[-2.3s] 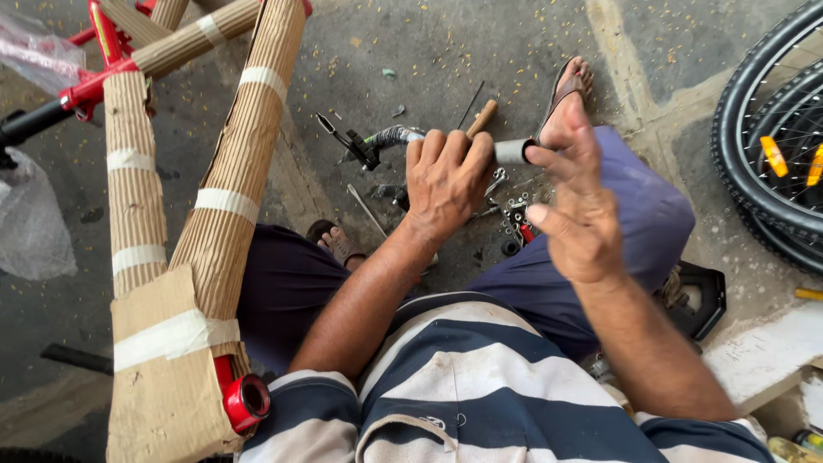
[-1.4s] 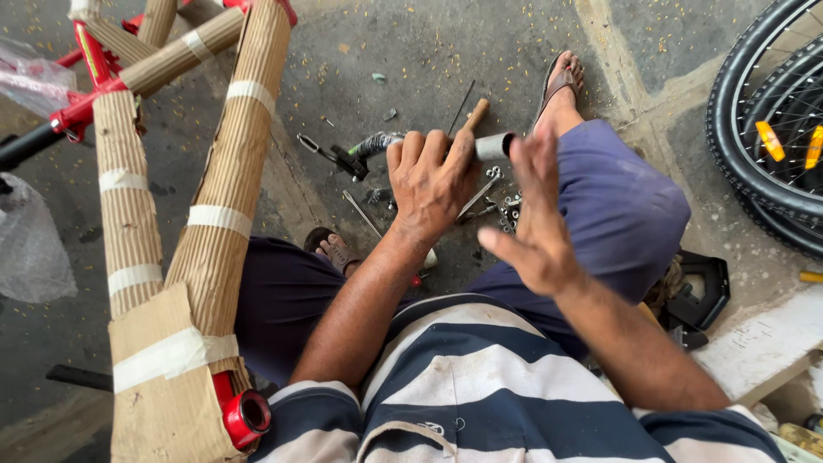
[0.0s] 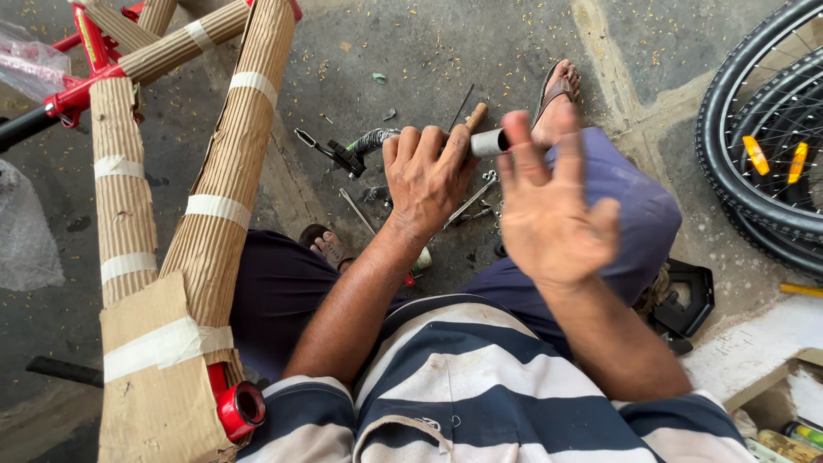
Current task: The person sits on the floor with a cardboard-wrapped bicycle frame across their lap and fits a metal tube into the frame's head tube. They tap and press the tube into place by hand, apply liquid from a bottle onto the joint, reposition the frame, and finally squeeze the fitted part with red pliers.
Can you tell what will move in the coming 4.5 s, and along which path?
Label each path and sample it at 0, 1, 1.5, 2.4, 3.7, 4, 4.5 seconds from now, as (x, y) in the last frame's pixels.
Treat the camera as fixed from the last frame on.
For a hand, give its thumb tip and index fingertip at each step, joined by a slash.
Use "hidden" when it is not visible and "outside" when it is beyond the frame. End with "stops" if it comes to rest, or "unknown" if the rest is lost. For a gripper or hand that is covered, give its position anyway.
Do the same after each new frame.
black handlebar with grey metal stem tube and brake levers: (481, 144) (472, 142) (474, 141) (440, 141) (493, 173) (481, 150) (478, 135)
left hand: (477, 152)/(464, 126) (468, 150)/(456, 126) (470, 151)/(458, 126) (452, 149)/(433, 126) (484, 190)/(483, 161) (484, 169)/(474, 136) (478, 149)/(467, 116)
right hand: (614, 211)/(563, 117) (467, 232)/(516, 153) (587, 248)/(573, 124) (441, 213)/(469, 119) (524, 235)/(601, 154) (505, 222)/(574, 151) (516, 197)/(541, 158)

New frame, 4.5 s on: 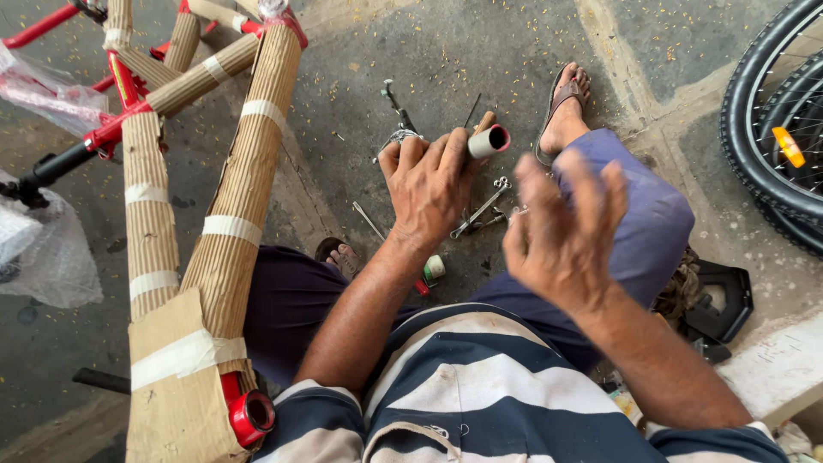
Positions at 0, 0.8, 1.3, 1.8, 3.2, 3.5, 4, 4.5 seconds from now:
black handlebar with grey metal stem tube and brake levers: (478, 145) (483, 142) (477, 140) (464, 141) (469, 139) (483, 147) (517, 162) (510, 161)
left hand: (480, 159)/(466, 127) (488, 155)/(468, 128) (480, 151)/(460, 126) (466, 151)/(449, 128) (479, 155)/(451, 127) (487, 161)/(470, 126) (508, 174)/(500, 138) (503, 174)/(496, 137)
right hand: (518, 205)/(536, 166) (495, 203)/(533, 116) (525, 231)/(542, 117) (451, 223)/(467, 158) (496, 209)/(558, 107) (478, 220)/(518, 100) (520, 212)/(549, 145) (528, 245)/(571, 169)

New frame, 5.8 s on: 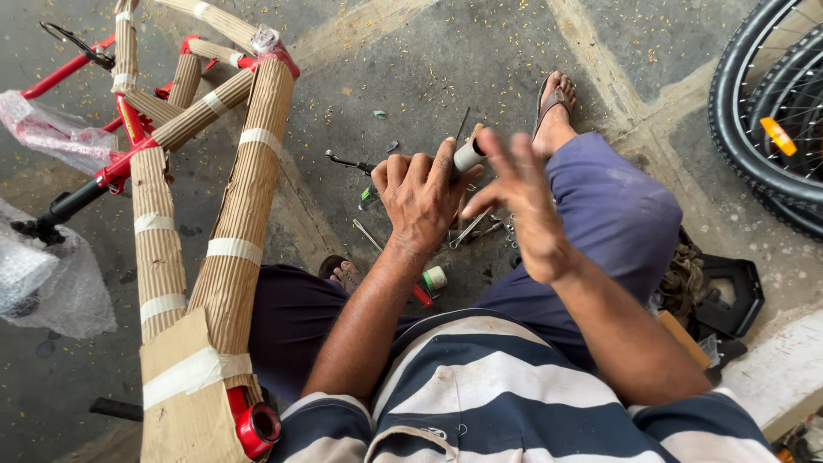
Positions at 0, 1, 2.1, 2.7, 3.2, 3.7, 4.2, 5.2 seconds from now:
black handlebar with grey metal stem tube and brake levers: (464, 157) (457, 157) (392, 158) (371, 163) (342, 222) (313, 222) (293, 219) (302, 189)
left hand: (476, 170)/(450, 138) (473, 168)/(446, 138) (418, 161)/(395, 134) (353, 157)/(332, 141) (313, 238)/(300, 228) (259, 233)/(278, 230) (249, 232)/(258, 227) (274, 199)/(276, 197)
right hand: (543, 254)/(526, 150) (469, 250)/(498, 156) (487, 245)/(497, 158) (548, 431)/(477, 279) (518, 288)/(547, 190) (635, 268)/(655, 265) (555, 309)/(572, 297) (652, 432)/(673, 449)

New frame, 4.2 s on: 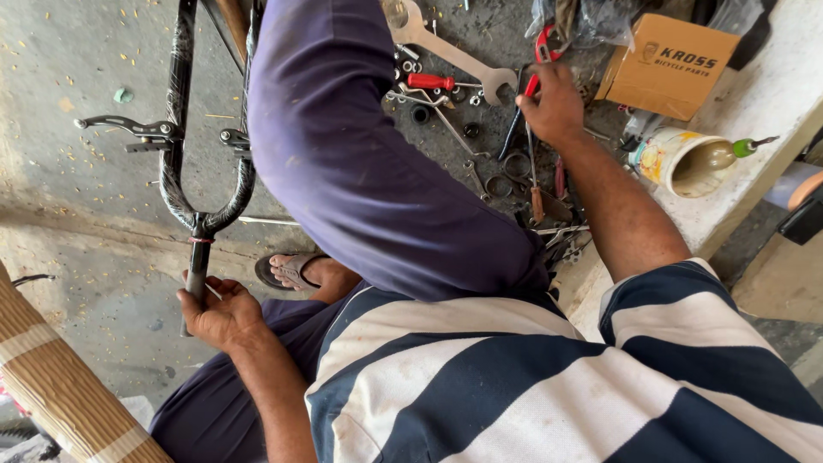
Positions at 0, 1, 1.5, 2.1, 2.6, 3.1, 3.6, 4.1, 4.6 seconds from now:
black handlebar with grey metal stem tube and brake levers: (201, 244) (167, 224) (201, 174) (190, 164) (193, 185) stops
oil bottle with green nozzle cap: (718, 156) (714, 155) (565, 179) (125, 251) (97, 321) (103, 318) (102, 317) (101, 322) (104, 307)
left hand: (177, 296)/(182, 281) (154, 262)/(158, 253) (202, 204)/(185, 205) (193, 171)/(175, 189) (198, 162)/(188, 177) stops
right hand: (515, 97)/(528, 65) (699, 146)/(731, 150) unknown

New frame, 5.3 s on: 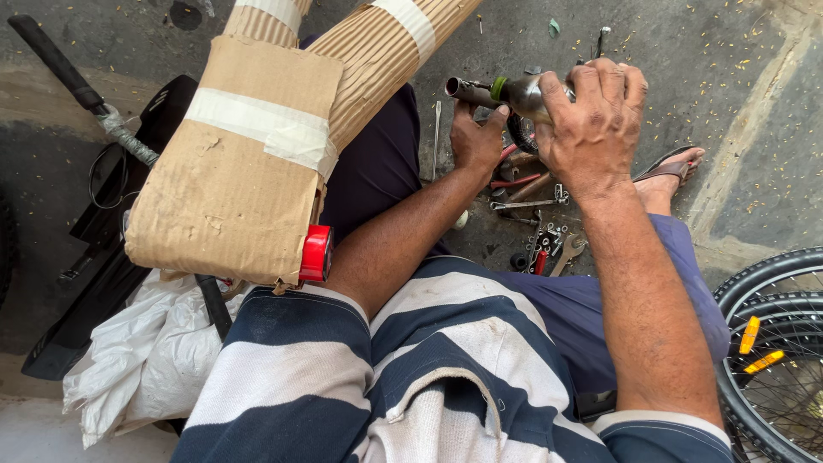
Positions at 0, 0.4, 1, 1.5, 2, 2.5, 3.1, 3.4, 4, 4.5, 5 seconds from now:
black handlebar with grey metal stem tube and brake levers: (477, 93) (478, 93) (474, 91) (474, 90) (478, 92) (480, 95) (503, 104) (465, 93) (442, 65) (503, 99) (530, 107)
oil bottle with green nozzle cap: (530, 98) (530, 105) (522, 114) (522, 114) (526, 119) (531, 107) (591, 168) (530, 319) (474, 456) hidden hidden
left hand: (505, 111)/(482, 90) (503, 114)/(481, 84) (496, 123)/(481, 86) (498, 118)/(481, 83) (501, 121)/(482, 86) (502, 115)/(484, 90) (492, 104)/(479, 84) (453, 111)/(444, 77) (404, 73)/(421, 61) (483, 101)/(475, 76) (507, 121)/(506, 104)
right hand: (547, 116)/(551, 84) (547, 130)/(550, 93) (540, 133)/(543, 96) (535, 136)/(543, 100) (537, 142)/(548, 105) (546, 128)/(554, 95) (566, 190)/(612, 154) (737, 460)/(775, 443) (466, 459)/outside (569, 273)/(568, 269) (493, 136)/(543, 56)

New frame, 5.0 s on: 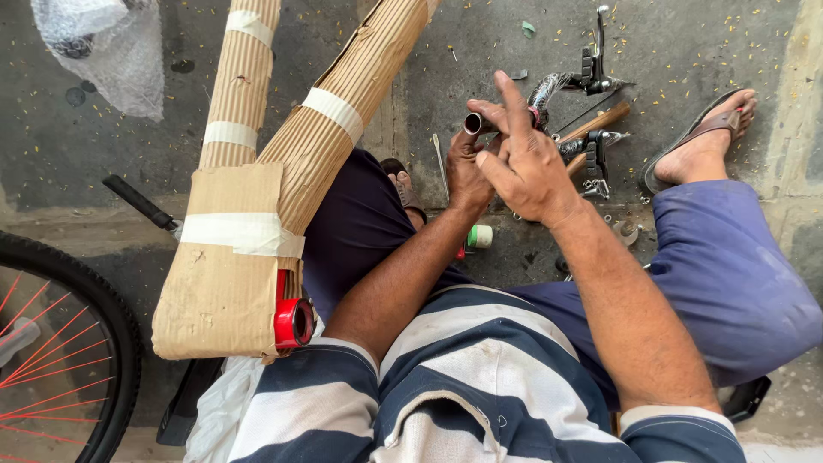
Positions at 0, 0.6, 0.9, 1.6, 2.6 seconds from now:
black handlebar with grey metal stem tube and brake levers: (530, 116) (670, 142) (728, 147) (665, 98) (685, 112)
left hand: (509, 137)/(505, 121) (667, 168)/(693, 121) (709, 169)/(757, 130) (679, 113)/(676, 84) (699, 122)/(719, 84)
right hand: (488, 161)/(511, 75) (631, 230)/(767, 179) (674, 225)/outside (662, 204)/(822, 131) (700, 186)/outside

